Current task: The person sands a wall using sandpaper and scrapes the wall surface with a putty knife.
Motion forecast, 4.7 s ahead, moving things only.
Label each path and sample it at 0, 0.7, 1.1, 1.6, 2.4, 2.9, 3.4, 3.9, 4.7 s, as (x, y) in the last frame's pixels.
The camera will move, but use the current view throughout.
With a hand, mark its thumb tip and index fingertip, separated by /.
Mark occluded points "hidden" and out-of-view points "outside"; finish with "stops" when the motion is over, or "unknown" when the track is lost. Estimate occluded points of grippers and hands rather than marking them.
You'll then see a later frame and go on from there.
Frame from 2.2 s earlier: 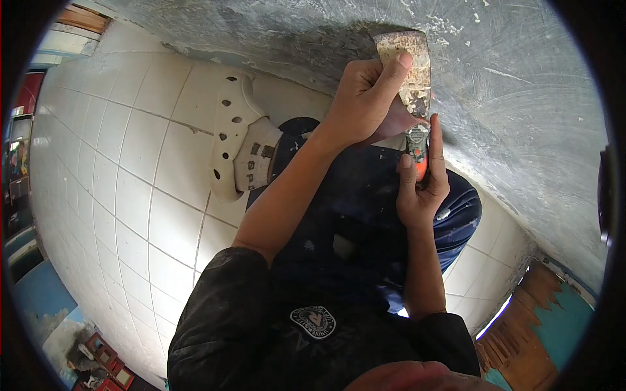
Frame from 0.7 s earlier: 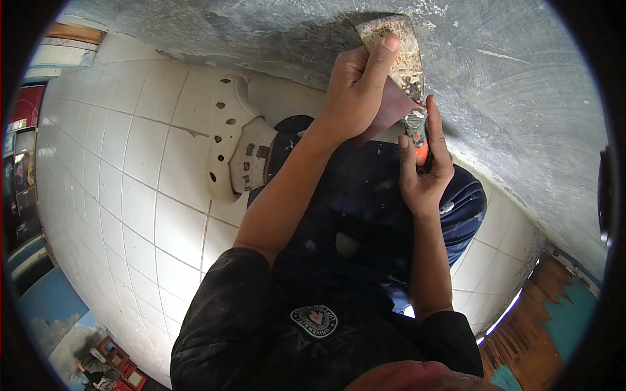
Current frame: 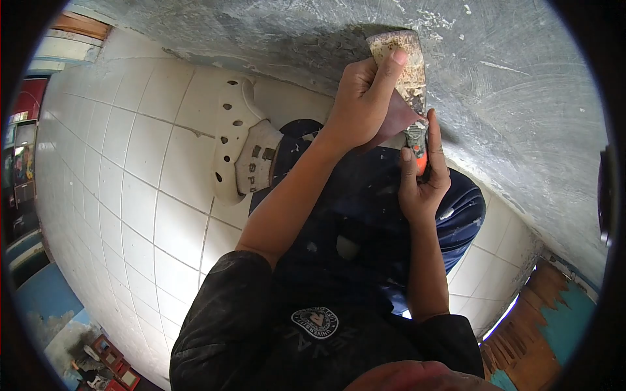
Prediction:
putty knife with orange and black handle: (414, 102) (416, 93) (417, 106) (412, 100) (413, 103) (417, 96) (449, 102) (453, 92) (463, 97)
reddish-brown sandpaper sheet: (394, 119) (396, 111) (394, 122) (391, 121) (396, 122) (399, 120) (432, 129) (438, 123) (438, 126)
left hand: (398, 51)/(403, 87) (398, 37)/(402, 77) (401, 54)/(402, 88) (400, 53)/(413, 80) (404, 56)/(415, 74) (408, 46)/(421, 71) (451, 44)/(444, 87) (448, 29)/(447, 77) (453, 36)/(466, 72)
right hand: (401, 149)/(428, 113) (405, 139)/(438, 104) (407, 152)/(437, 118) (402, 150)/(430, 116) (398, 152)/(427, 118) (405, 146)/(436, 111) (422, 155)/(458, 124) (428, 157)/(465, 121) (446, 164)/(484, 124)

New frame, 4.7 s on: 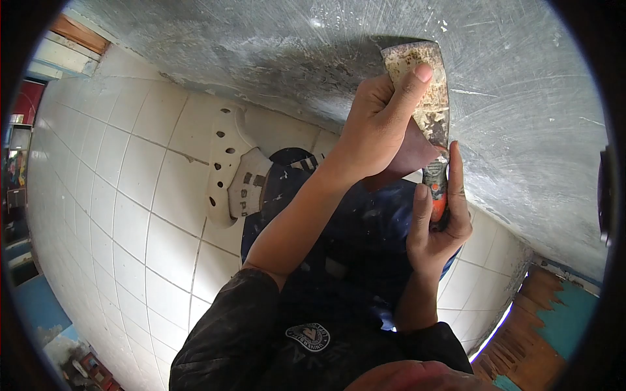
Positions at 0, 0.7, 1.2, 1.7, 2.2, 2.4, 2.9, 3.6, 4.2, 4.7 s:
putty knife with orange and black handle: (433, 125) (437, 133) (429, 113) (428, 127) (389, 137) (378, 146) (416, 150) (517, 191) (521, 186) hidden
reddish-brown sandpaper sheet: (410, 153) (411, 163) (409, 145) (411, 153) (368, 163) (346, 163) (343, 169) (487, 217) (500, 211) hidden
left hand: (422, 72)/(436, 102) (424, 71)/(437, 109) (411, 50)/(423, 99) (423, 69)/(420, 112) (378, 106)/(378, 124) (344, 126)/(353, 134) (356, 154)/(356, 147) (500, 215)/(526, 192) (513, 192)/(537, 187) (433, 281)/(440, 268)
right hand: (421, 185)/(455, 147) (429, 201)/(458, 159) (419, 177)/(449, 137) (408, 183)/(443, 147) (393, 176)/(406, 159) (384, 182)/(395, 167) (406, 192)/(421, 176) (492, 233)/(512, 200) (500, 219)/(516, 188) unknown

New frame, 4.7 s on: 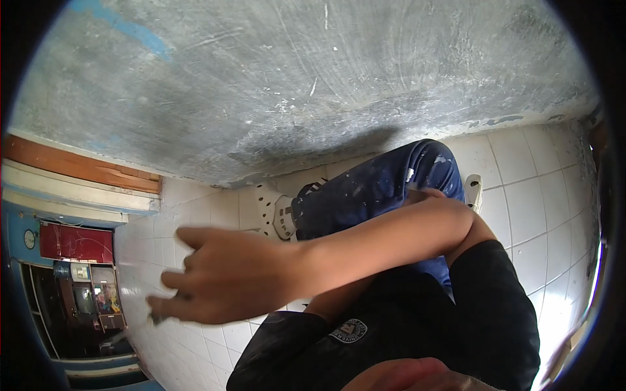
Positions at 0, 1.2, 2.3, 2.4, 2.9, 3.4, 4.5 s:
putty knife with orange and black handle: hidden hidden hidden hidden (470, 140) (478, 142) (464, 156)
reddish-brown sandpaper sheet: hidden (446, 217) (424, 205) (391, 205) (305, 183) (317, 181) (316, 182)
left hand: (416, 201)/(422, 190) (426, 216)/(437, 205) (401, 207)/(423, 208) (378, 188)/(399, 183) (295, 171)/(301, 164) (300, 164)/(307, 158) (297, 166)/(305, 159)
right hand: (185, 305)/(156, 291) outside/(208, 382) (222, 371)/(219, 362) (229, 365)/(225, 355) (454, 181)/(461, 164) (475, 148)/(477, 141) (461, 163)/(461, 154)

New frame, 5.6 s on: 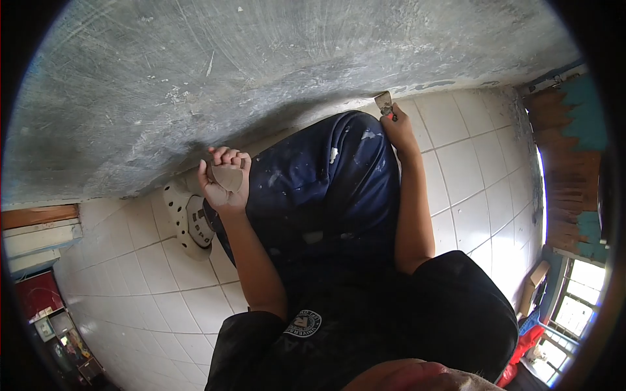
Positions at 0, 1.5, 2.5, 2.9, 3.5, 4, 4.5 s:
putty knife with orange and black handle: (388, 110) (395, 114) (396, 106) (394, 107) (396, 110) (395, 109) (402, 121)
right hand: (383, 118)/(385, 111) (389, 121)/(389, 112) (393, 115)/(392, 114) (390, 116)/(393, 109) (392, 121)/(396, 114) (392, 121)/(392, 116) (395, 133)/(398, 130)

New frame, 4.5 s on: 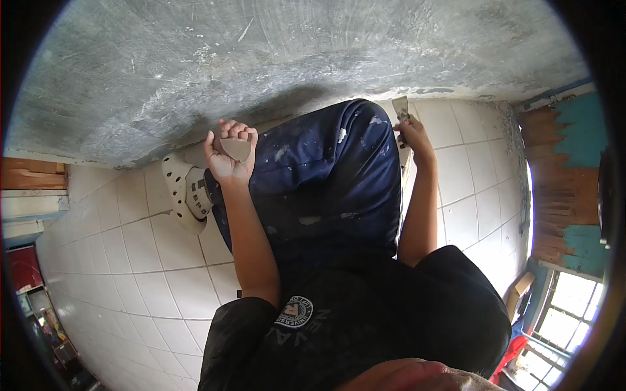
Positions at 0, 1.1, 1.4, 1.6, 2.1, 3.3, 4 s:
putty knife with orange and black handle: (404, 116) (398, 105) stops
right hand: (397, 126)/(399, 125) (394, 107)/(391, 114) (393, 108)/(391, 112) (397, 110)/(394, 113) (393, 107)/(391, 110) (388, 118)/(389, 114) (388, 117)/(393, 110)

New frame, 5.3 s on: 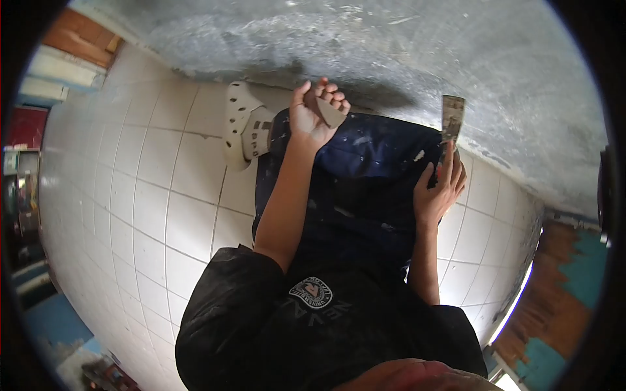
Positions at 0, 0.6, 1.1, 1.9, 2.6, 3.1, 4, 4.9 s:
putty knife with orange and black handle: (449, 135) (419, 138) (421, 143) (422, 143) (426, 146) (432, 144) (399, 130) (423, 103)
reddish-brown sandpaper sheet: (328, 110) (322, 78) outside (406, 25) (328, 92) (313, 106) (357, 84) (413, 54)
left hand: (309, 82)/(323, 81) (305, 46)/(311, 51) outside (423, 41)/(428, 1) (334, 81)/(339, 75) (322, 104)/(308, 93) (356, 77)/(349, 76) (399, 53)/(397, 57)
right hand: (435, 168)/(450, 142) (409, 170)/(412, 151) (409, 173)/(416, 154) (410, 173)/(416, 155) (415, 174)/(420, 157) (422, 172)/(435, 150) (394, 161)/(403, 136) (412, 136)/(431, 112)

